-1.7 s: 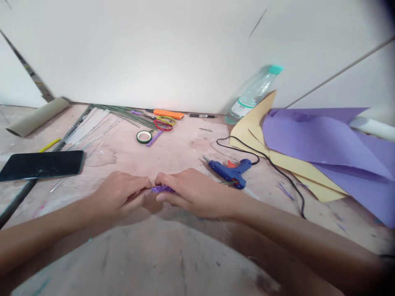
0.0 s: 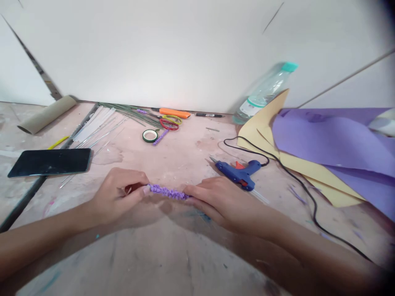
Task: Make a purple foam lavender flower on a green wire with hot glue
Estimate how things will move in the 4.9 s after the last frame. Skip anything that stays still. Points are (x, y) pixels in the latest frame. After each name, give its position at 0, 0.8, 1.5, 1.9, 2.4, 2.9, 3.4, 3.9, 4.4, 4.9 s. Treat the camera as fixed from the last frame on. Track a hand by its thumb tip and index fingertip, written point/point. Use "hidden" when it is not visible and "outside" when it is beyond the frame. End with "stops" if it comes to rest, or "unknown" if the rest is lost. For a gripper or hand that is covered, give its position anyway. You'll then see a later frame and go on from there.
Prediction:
purple lavender flower on green wire: (167, 192) (169, 192) (169, 195) (167, 187) (168, 190) (161, 172) (164, 176) (162, 187) (158, 186) (159, 177)
left hand: (150, 184)/(147, 198) (154, 193)/(144, 206) (155, 195)/(146, 204) (150, 186)/(148, 192) (145, 184)/(145, 198) (136, 160)/(131, 178) (147, 176)/(153, 168) (153, 186)/(148, 192) (149, 187)/(145, 190) (146, 167)/(143, 177)
right hand: (183, 198)/(181, 201) (187, 194)/(187, 205) (187, 197)/(185, 210) (188, 192)/(180, 192) (191, 189)/(181, 186) (190, 180)/(187, 177) (191, 182)/(189, 184) (191, 185)/(185, 187) (191, 183)/(191, 182) (197, 175)/(194, 183)

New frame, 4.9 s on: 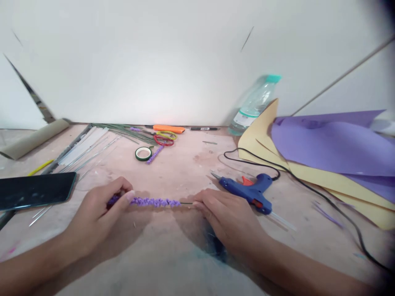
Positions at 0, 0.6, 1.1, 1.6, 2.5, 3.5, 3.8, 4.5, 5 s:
purple lavender flower on green wire: (150, 202) (152, 193) (170, 165) (157, 156) stops
thin silver wire: hidden hidden hidden hidden hidden hidden (162, 186) (138, 144) (152, 157)
thin silver wire: hidden hidden hidden hidden hidden hidden (163, 182) (144, 136) (153, 152)
left hand: (133, 191)/(131, 203) (130, 191)/(129, 195) (128, 200)/(143, 180) (138, 216)/(159, 209) (100, 158)/(96, 151) unknown
right hand: (196, 197)/(194, 207) (199, 187)/(195, 194) (185, 142)/(178, 142) (163, 151)/(162, 144) (199, 163)/(198, 163) (182, 239)/(179, 237) (184, 238)/(180, 238) (182, 233)/(178, 237) (179, 237)/(173, 237)

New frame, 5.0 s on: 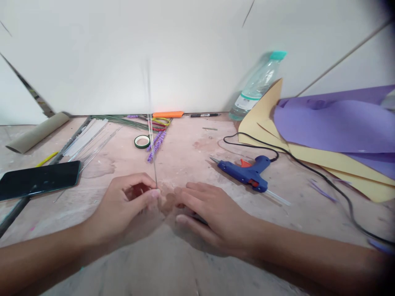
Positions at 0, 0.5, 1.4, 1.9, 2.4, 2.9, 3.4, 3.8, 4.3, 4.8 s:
thin silver wire: (152, 144) (188, 207) (192, 199) (193, 189) (192, 189) (194, 186) (239, 181) (185, 180) (174, 190) (164, 197)
thin silver wire: (152, 138) (187, 211) (113, 133) (107, 141) hidden hidden hidden hidden hidden hidden
green floral tape roll: (143, 141) (143, 141) (143, 141) (143, 141) (143, 141) (143, 141) (143, 141) (136, 149) (128, 169) (128, 169)
left hand: (163, 194)/(160, 203) (181, 250)/(171, 257) (107, 145)/(103, 153) (108, 145)/(100, 154) (103, 155)/(100, 162) (106, 142)/(103, 142) (132, 155)/(135, 145) (134, 159)/(138, 152) (134, 161)/(128, 167) (135, 164)/(130, 161)
right hand: (180, 214)/(175, 215) (178, 212)/(191, 226) (185, 206)/(197, 221) (184, 210)/(197, 224) (182, 211)/(196, 224) (184, 209)/(197, 222) (201, 231)/(209, 242) (188, 234)/(192, 242) (183, 224)/(191, 231) (185, 230)/(192, 233)

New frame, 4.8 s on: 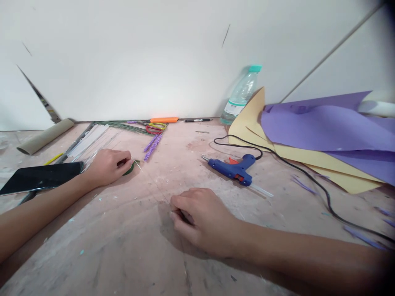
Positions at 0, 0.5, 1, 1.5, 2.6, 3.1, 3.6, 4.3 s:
thin silver wire: (158, 190) (154, 187) (155, 185) (158, 183) (171, 165) (169, 158) (155, 155) (149, 150)
blue hot glue gun: (233, 169) (233, 169) (233, 169) (233, 169) (233, 169) (233, 169) (226, 153) hidden
left hand: (133, 163)/(129, 161) (125, 156)/(121, 156) (127, 152)/(118, 162) (128, 156)/(119, 163) (183, 127)/(172, 162) (173, 135)/(182, 169) (161, 131)/(164, 166) (150, 139)/(145, 177)
right hand: (177, 219)/(182, 221) (180, 219)/(187, 221) (179, 218)/(188, 222) (180, 218)/(186, 221) (173, 206)/(176, 212) (256, 157)/(234, 161) (241, 153)/(231, 153) unknown

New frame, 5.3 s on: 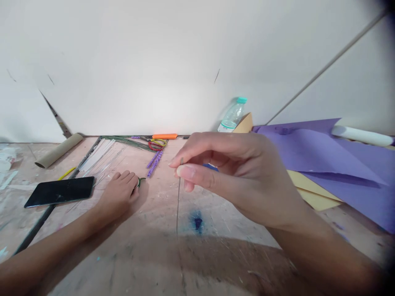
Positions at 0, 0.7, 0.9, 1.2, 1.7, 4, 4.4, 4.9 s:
thin silver wire: (178, 201) (167, 200) (166, 200) (159, 202) (155, 210) (152, 221) (161, 183) (172, 169)
blue hot glue gun: (211, 168) hidden hidden hidden (220, 171) (202, 166) stops
right hand: (172, 173)/(179, 174) (161, 172)/(163, 176) (159, 173)/(160, 177) (151, 176)/(151, 179) (235, 169)/(223, 168) (154, 199)/(143, 218) (165, 149)/(162, 163) (173, 140)/(170, 152)

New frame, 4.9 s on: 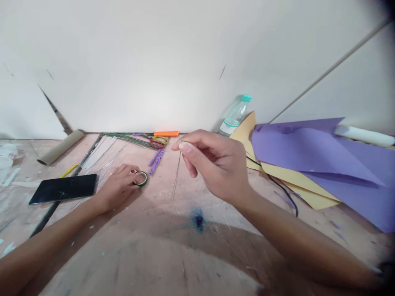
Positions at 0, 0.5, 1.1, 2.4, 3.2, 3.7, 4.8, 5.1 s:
thin silver wire: (177, 173) (172, 189) (170, 184) (179, 193) (176, 195) stops
green floral tape roll: (140, 178) (146, 187) (145, 179) (171, 121) (185, 137) (183, 137) (186, 137) (186, 136)
left hand: (142, 186)/(144, 175) (165, 180)/(172, 179) (137, 181)/(137, 173) (151, 143)/(157, 140) (162, 157)/(173, 152) (163, 152)/(172, 153) (160, 153)/(174, 153) (164, 152)/(175, 150)
right hand: (179, 143)/(175, 155) (169, 156)/(165, 170) (173, 151)/(167, 164) (170, 164)/(162, 176) (164, 171)/(151, 185) (164, 171)/(147, 174) (165, 167)/(152, 178) (165, 168)/(157, 178)

